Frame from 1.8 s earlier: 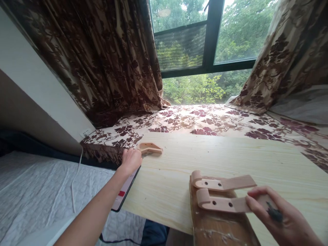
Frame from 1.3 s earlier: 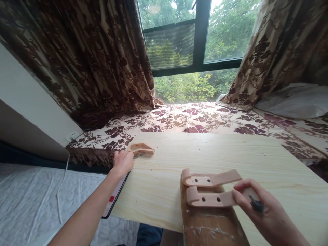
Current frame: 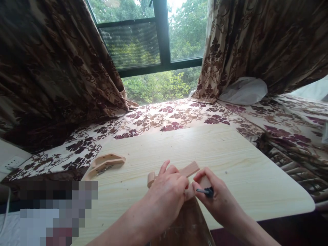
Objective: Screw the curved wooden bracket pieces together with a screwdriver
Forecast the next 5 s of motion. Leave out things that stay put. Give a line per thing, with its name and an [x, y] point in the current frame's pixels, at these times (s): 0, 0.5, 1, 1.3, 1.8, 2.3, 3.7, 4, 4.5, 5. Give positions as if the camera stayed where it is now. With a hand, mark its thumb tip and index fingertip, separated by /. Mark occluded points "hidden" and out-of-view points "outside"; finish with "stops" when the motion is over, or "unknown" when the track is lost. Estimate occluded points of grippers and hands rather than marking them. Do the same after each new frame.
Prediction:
black-handled screwdriver: [208, 192] [208, 193] [226, 188] [203, 190] [189, 189] [186, 174] [181, 177] [182, 178] [185, 176] [184, 176]
left hand: [186, 191]/[187, 199] [185, 191]/[184, 205] [182, 192]/[181, 204] [184, 192]/[182, 204] [186, 192]/[186, 201] [183, 191]/[181, 200] [186, 189]/[186, 192] [186, 189]/[185, 193] [183, 190]/[183, 198] [183, 189]/[183, 196]
right hand: [194, 184]/[196, 184] [194, 183]/[196, 185] [226, 196]/[213, 188] [206, 189]/[205, 200] [200, 186]/[201, 202] [191, 172]/[186, 172] [188, 179]/[188, 181] [187, 181]/[189, 184] [188, 179]/[197, 183] [188, 179]/[192, 181]

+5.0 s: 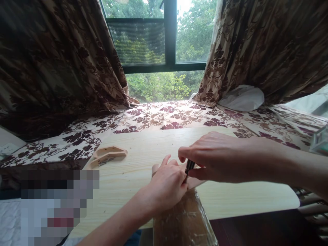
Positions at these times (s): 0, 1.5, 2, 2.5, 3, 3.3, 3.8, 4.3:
left hand: [185, 180]/[185, 186] [186, 180]/[185, 185] [186, 180]/[186, 186] [185, 181]/[185, 187] [182, 184]/[185, 185] [176, 218]/[184, 205] [190, 218]/[186, 189] [203, 228]/[186, 190]
right hand: [193, 168]/[197, 169] [190, 170]/[194, 171] [191, 170]/[199, 172] [191, 167]/[199, 168] [186, 167]/[193, 167] [188, 172]/[192, 172] [189, 172]/[193, 173] [189, 167]/[194, 170]

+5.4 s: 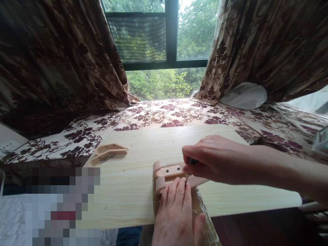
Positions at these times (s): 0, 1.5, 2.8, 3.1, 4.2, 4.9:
black-handled screwdriver: [192, 162] [191, 163] [191, 170] [191, 163] [191, 167] [191, 168]
right hand: [191, 167]/[199, 168] [191, 167]/[197, 167] [199, 169]/[200, 176] [193, 168]/[189, 164] [197, 168]/[205, 172] [194, 173]/[199, 172]

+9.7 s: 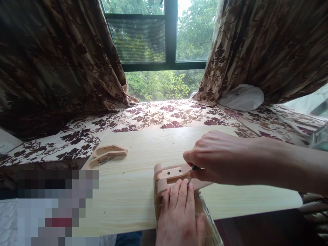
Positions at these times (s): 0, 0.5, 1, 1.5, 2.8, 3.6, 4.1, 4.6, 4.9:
right hand: [197, 171]/[206, 173] [198, 169]/[201, 169] [197, 170]/[206, 174] [201, 169]/[205, 171] [197, 168]/[205, 172] [195, 170]/[205, 173] [192, 167]/[199, 171] [196, 173]/[198, 181] [202, 170]/[203, 177]

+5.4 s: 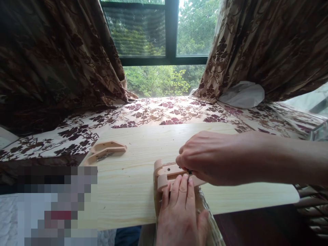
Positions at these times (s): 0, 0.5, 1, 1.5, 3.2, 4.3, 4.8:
black-handled screwdriver: [190, 172] [190, 174] [190, 174] [190, 172] [197, 158] [192, 155] [194, 158]
left hand: [202, 210]/[192, 180] [202, 210]/[191, 181] [202, 209]/[192, 180] [204, 209]/[191, 180] [190, 202]/[191, 187] unknown
right hand: [198, 168]/[200, 175] [200, 171]/[202, 179] [195, 169]/[200, 176] [199, 168]/[201, 175] [193, 176]/[198, 173] [192, 166]/[190, 162] [194, 168]/[199, 166]

